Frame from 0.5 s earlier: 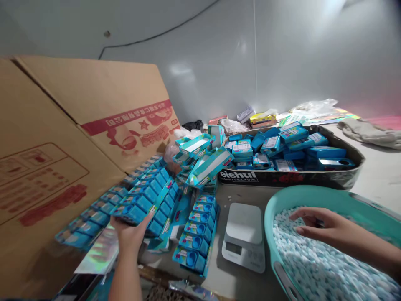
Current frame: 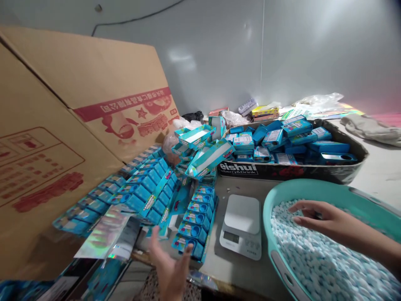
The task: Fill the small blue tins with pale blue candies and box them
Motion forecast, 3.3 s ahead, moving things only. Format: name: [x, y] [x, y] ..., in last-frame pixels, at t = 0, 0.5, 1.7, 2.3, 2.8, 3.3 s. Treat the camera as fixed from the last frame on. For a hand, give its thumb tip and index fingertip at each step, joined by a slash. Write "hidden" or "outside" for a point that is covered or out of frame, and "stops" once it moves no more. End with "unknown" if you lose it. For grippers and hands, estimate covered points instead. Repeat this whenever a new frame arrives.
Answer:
teal tray of blue tins: [197, 222] [197, 219] [129, 163] [125, 165] stops
left hand: [188, 238]/[154, 227] [205, 242]/[174, 229] [141, 184]/[89, 170] [136, 188]/[74, 172] [141, 180]/[92, 178] [143, 185]/[95, 189]

